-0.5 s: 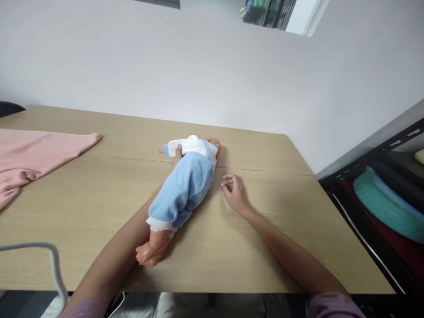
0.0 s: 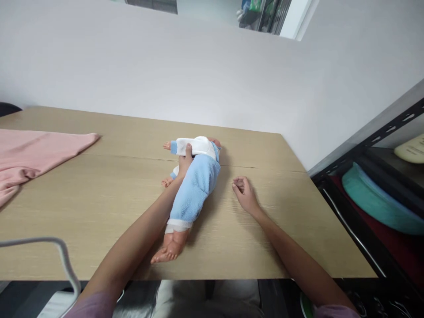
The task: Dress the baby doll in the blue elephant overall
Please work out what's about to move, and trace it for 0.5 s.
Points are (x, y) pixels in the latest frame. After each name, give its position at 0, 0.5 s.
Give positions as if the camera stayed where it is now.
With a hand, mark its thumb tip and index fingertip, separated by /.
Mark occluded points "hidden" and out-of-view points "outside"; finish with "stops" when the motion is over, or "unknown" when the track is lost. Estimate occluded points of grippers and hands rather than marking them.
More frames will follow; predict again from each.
right hand: (234, 184)/(235, 182) (241, 178)/(237, 175)

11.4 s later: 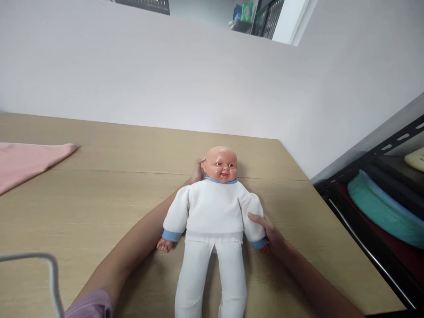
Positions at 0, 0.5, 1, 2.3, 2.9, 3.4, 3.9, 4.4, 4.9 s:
baby doll in white clothes: (215, 228) (212, 207) (213, 207) (214, 199) (214, 201) (214, 198) (224, 222) stops
left hand: (203, 157)/(220, 157) (203, 149)/(219, 152) (209, 148)/(223, 158) (210, 152)/(215, 157) (210, 152)/(215, 157) (208, 153)/(213, 154) (231, 179)/(224, 188) outside outside
right hand: (247, 214)/(244, 209) (245, 210)/(252, 192) (244, 211)/(252, 194) (246, 212)/(251, 197) (259, 208)/(251, 196) (259, 208)/(254, 196) (286, 228)/(286, 211) outside unknown

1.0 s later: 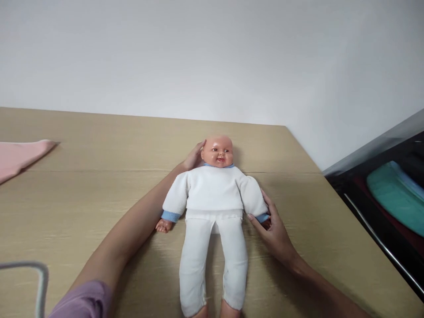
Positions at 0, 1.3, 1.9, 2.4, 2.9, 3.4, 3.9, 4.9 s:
baby doll in white clothes: (215, 210) (215, 201) (215, 201) (215, 198) (230, 256) stops
left hand: (207, 139)/(224, 150) (209, 144)/(216, 150) (209, 145)/(216, 150) (207, 145)/(212, 146) (237, 186)/(228, 195) outside outside outside/(227, 266)
right hand: (250, 213)/(259, 192) (252, 214)/(258, 196) (269, 210)/(258, 195) (268, 209)/(261, 194) (303, 237)/(303, 217) outside unknown

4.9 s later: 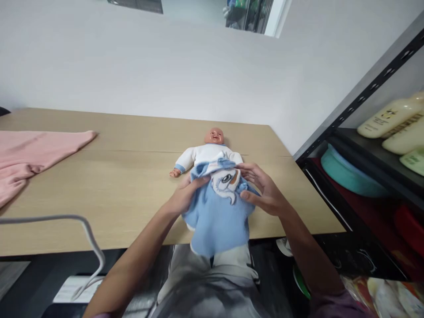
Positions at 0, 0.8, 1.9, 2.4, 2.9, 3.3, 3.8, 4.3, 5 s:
blue elephant overall: (219, 205) (212, 154) (200, 162) (199, 163) (211, 169) (216, 166) (220, 157) (216, 201) (208, 222)
left hand: (211, 176)/(213, 173) (194, 106)/(199, 116) (206, 136)/(206, 136) (209, 137)/(211, 136) (199, 147)/(201, 152) unknown
right hand: (236, 193)/(236, 169) (240, 117)/(231, 119) (216, 174)/(209, 163) (205, 173)/(200, 160) (219, 172)/(206, 160) (221, 160)/(209, 155) (229, 153)/(215, 146) (216, 193)/(213, 181) (206, 225)/(202, 205)

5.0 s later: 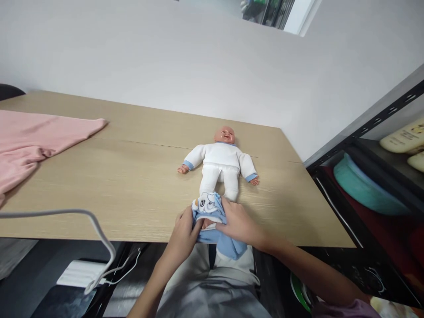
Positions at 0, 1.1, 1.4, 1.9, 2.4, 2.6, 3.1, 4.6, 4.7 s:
blue elephant overall: (215, 223) (221, 198) (226, 200) (229, 212) (232, 205) (234, 199) (229, 202) (233, 200) (233, 203)
left hand: (202, 216)/(201, 215) (208, 205)/(207, 193) (199, 182)/(199, 188) (230, 195)/(226, 189) (230, 187)/(231, 188) (223, 188)/(221, 189) unknown
right hand: (213, 226)/(211, 205) (223, 204)/(220, 193) (233, 190)/(229, 185) (238, 203)/(232, 199) (241, 208)/(235, 204) (243, 188)/(234, 187) (249, 213)/(237, 206) (243, 203)/(244, 196) (241, 209)/(243, 201)

